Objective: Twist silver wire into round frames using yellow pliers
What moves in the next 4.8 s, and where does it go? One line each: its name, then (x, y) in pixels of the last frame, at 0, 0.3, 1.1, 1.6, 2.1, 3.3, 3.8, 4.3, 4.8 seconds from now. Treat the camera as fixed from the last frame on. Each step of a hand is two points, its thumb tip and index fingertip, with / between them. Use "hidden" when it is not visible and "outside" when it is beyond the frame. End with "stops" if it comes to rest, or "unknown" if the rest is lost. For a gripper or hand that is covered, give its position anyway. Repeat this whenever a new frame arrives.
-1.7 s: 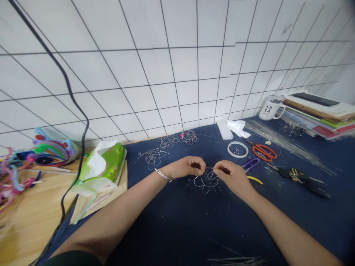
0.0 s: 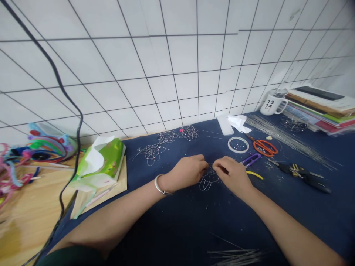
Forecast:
round silver wire frame: (209, 178) (208, 177) (208, 177) (209, 176) (209, 173) (210, 175) (209, 173) (210, 166) (204, 157)
left hand: (204, 169)/(206, 171) (203, 168)/(204, 170) (206, 168)/(207, 170) (207, 168)/(207, 168) (204, 165)/(208, 163) (204, 165)/(216, 162) (205, 165)/(215, 162) (205, 160)/(215, 158) (200, 151)/(208, 149)
right hand: (218, 167)/(215, 169) (219, 167)/(215, 169) (217, 169)/(213, 168) (218, 167)/(215, 167) (219, 167)/(216, 167) (219, 166)/(215, 167) (218, 169)/(214, 166) (218, 160)/(216, 161) (212, 153)/(211, 154)

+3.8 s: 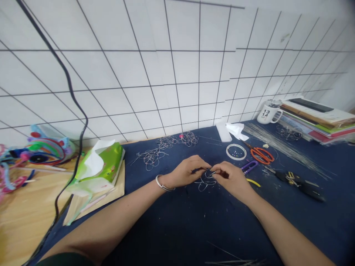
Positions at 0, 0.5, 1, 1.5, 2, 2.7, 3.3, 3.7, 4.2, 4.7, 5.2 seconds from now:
round silver wire frame: (207, 180) (209, 172) (203, 163) (200, 171) (200, 171) (200, 172) (201, 172) (201, 171) (202, 172) (202, 171) (201, 167)
left hand: (204, 171)/(213, 168) (204, 166)/(213, 165) (199, 157)/(206, 155) (196, 164)/(200, 159) (196, 165)/(201, 160) (196, 166)/(201, 161) (195, 166)/(201, 161) (195, 167)/(202, 161) (197, 169)/(204, 165) (196, 168)/(203, 163) (194, 166)/(201, 161)
right hand: (217, 175)/(213, 172) (217, 167)/(214, 167) (211, 160)/(209, 161) (209, 166)/(207, 168) (208, 167)/(205, 165) (207, 165)/(205, 164) (210, 168)/(208, 163) (217, 167)/(215, 167) (213, 178)/(208, 177) (213, 179)/(209, 179) (217, 176)/(217, 178)

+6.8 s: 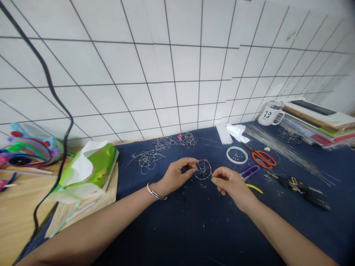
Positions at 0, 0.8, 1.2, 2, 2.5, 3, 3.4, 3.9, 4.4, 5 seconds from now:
round silver wire frame: (203, 169) (203, 172) (203, 173) (204, 172) (203, 173) (203, 174) (203, 177) (202, 179) (205, 176) (205, 176)
left hand: (195, 169)/(198, 162) (195, 171)/(199, 163) (195, 172)/(201, 165) (196, 173)/(201, 165) (196, 174)/(201, 166) (196, 174)/(201, 166) (197, 175)/(203, 167) (198, 177)/(204, 169) (193, 167)/(195, 163) (190, 188)/(196, 185)
right hand: (213, 179)/(215, 179) (213, 178)/(213, 181) (211, 181)/(214, 177) (210, 182)/(214, 177) (211, 183)/(209, 177) (211, 185)/(210, 178) (208, 186)/(209, 185) (210, 184)/(210, 181) (218, 173)/(220, 175) (221, 173)/(222, 172)

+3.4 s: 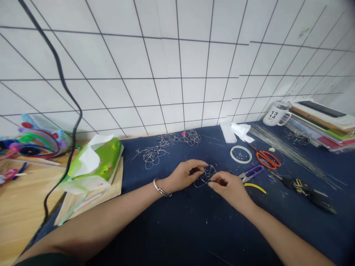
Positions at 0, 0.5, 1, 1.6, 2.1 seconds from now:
left hand: (201, 173)/(207, 165) (202, 174)/(208, 167) (198, 164)/(200, 161) (195, 185)/(200, 182) (142, 152)/(146, 152)
right hand: (212, 184)/(213, 183) (214, 182)/(214, 179) (223, 171)/(225, 174) (226, 172)/(227, 170) (222, 175)/(223, 174)

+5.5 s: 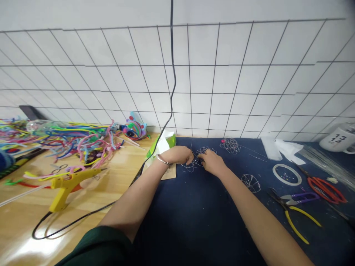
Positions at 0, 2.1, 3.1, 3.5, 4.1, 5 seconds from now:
looped silver wire flower: hidden (195, 166) (194, 167) (194, 165) (196, 163) (202, 165)
right hand: (203, 162)/(200, 156) (209, 135)/(211, 134) (205, 144)/(206, 141) (207, 153)/(204, 152) (205, 157)/(203, 157) (209, 159)/(208, 159)

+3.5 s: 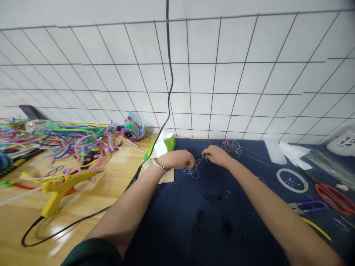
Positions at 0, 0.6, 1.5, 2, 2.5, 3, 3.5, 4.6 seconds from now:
looped silver wire flower: (193, 168) (195, 167) (201, 169) (201, 169) (201, 169) (195, 165) (188, 169) (227, 184)
tangled silver wire piece: (205, 156) (206, 157) (209, 157) (209, 156) (208, 157) (211, 152) (215, 151) (215, 151)
left hand: (186, 164)/(191, 170) (189, 163)/(195, 167) (195, 164)/(200, 169) (194, 162)/(198, 168) (195, 163)/(200, 169) (186, 159)/(192, 164) (182, 161)/(188, 167) (219, 180)/(224, 185)
right hand: (207, 156)/(204, 155) (205, 160)/(203, 160) (209, 163)/(208, 162) (209, 162)/(208, 161) (209, 162)/(208, 161) (208, 155)/(208, 155) (201, 165)/(206, 163) (269, 188)/(263, 184)

